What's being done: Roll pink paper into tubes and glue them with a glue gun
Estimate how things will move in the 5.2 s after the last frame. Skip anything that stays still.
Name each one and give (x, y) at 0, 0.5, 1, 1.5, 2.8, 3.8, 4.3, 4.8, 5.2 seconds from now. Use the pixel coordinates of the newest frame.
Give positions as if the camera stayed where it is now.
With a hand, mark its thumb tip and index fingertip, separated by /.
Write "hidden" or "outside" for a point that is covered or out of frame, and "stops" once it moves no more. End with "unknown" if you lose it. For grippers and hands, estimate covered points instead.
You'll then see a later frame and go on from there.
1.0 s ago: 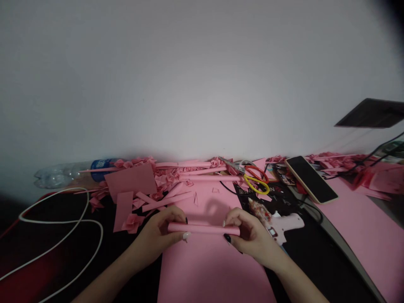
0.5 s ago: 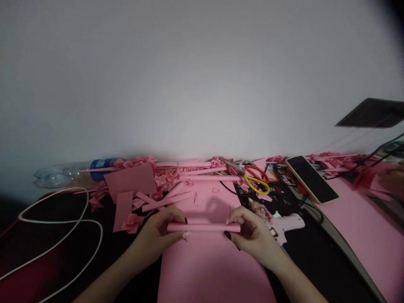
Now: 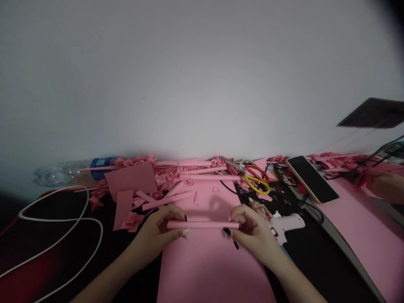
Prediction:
pink paper tube: (203, 225) (203, 225) (203, 224) (204, 223) (206, 219) (207, 216) (207, 215) (206, 219) (206, 219)
left hand: (187, 230)/(184, 224) (187, 229)/(184, 224) (186, 229)/(186, 224) (187, 229)/(184, 222) (182, 221)/(174, 217) (182, 219)/(175, 214) (180, 217)/(169, 215) (183, 224)/(180, 218) (184, 222)/(178, 218)
right hand: (229, 230)/(233, 225) (228, 228)/(236, 224) (228, 230)/(227, 221) (230, 230)/(232, 224) (229, 224)/(232, 222) (232, 220)/(232, 215) stops

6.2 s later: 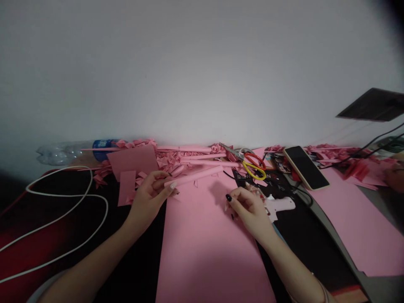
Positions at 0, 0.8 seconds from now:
pink paper tube: (194, 176) (207, 198)
left hand: (176, 183)/(168, 176) (185, 200)/(183, 191)
right hand: (229, 197)/(232, 204) (224, 204)/(225, 198)

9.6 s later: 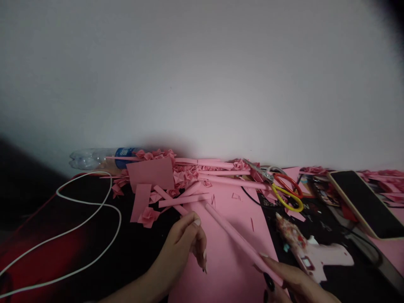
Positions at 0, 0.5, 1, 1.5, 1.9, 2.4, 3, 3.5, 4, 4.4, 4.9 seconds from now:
pink paper tube: hidden (237, 248) (231, 260) (246, 267) (234, 232) (231, 250) (228, 263) (227, 264) (232, 254) (233, 246) (234, 244)
left hand: (204, 218)/(201, 239) (225, 246)/(224, 243) (227, 268)/(228, 260) (224, 260)/(220, 255) (216, 240)/(211, 224) (215, 251)/(221, 246) (218, 262)/(232, 259) (218, 263)/(231, 261) (215, 254)/(221, 256) (208, 246)/(206, 245) (209, 244)/(205, 241)

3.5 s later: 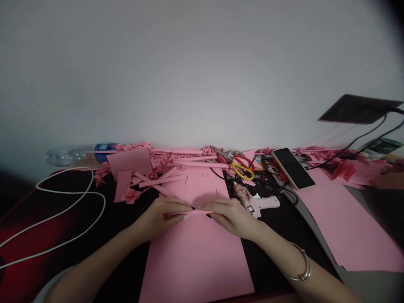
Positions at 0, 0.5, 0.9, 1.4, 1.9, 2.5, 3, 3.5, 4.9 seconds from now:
pink paper tube: (193, 213) (195, 206) (197, 202) (197, 199) (197, 197) (197, 196) (195, 200) (195, 198) (157, 174)
left hand: (186, 214)/(196, 211) (183, 209)/(188, 208) (179, 205)/(178, 205) (179, 202)/(175, 201) (178, 198)/(171, 185) (176, 195)/(167, 181) (178, 202)/(178, 195) (175, 199)/(176, 196) (141, 178)/(142, 176)
right hand: (212, 214)/(197, 209) (213, 208)/(209, 207) (213, 205)/(217, 206) (214, 200)/(223, 204) (215, 198)/(222, 202) (215, 197)/(223, 201) (214, 201)/(221, 202) (215, 199)/(220, 199) (229, 192)/(224, 189)

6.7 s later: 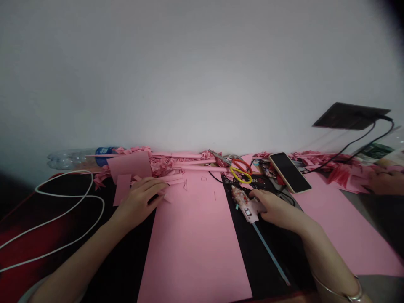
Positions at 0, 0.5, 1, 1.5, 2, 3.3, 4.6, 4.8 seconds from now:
white hot glue gun: (248, 206) (243, 195) (211, 171) (206, 172) (207, 181) (193, 178) (189, 177) (189, 177)
scissors with red and yellow handles: (232, 166) (232, 166) (232, 166) (232, 166) (233, 168) (285, 207) (265, 209) (265, 210)
left hand: (163, 193)/(169, 187) (173, 200)/(177, 198) (219, 202)/(219, 187) (217, 195)/(215, 187) (220, 200)/(217, 194) (198, 197)/(200, 191) (194, 196)/(195, 188) (195, 196)/(195, 189)
right hand: (267, 212)/(248, 199) (250, 206)/(242, 201) (212, 179)/(208, 184) (229, 173)/(221, 173) (239, 173)/(238, 168) (284, 215)/(287, 200) (262, 217)/(271, 212) (261, 218)/(271, 212)

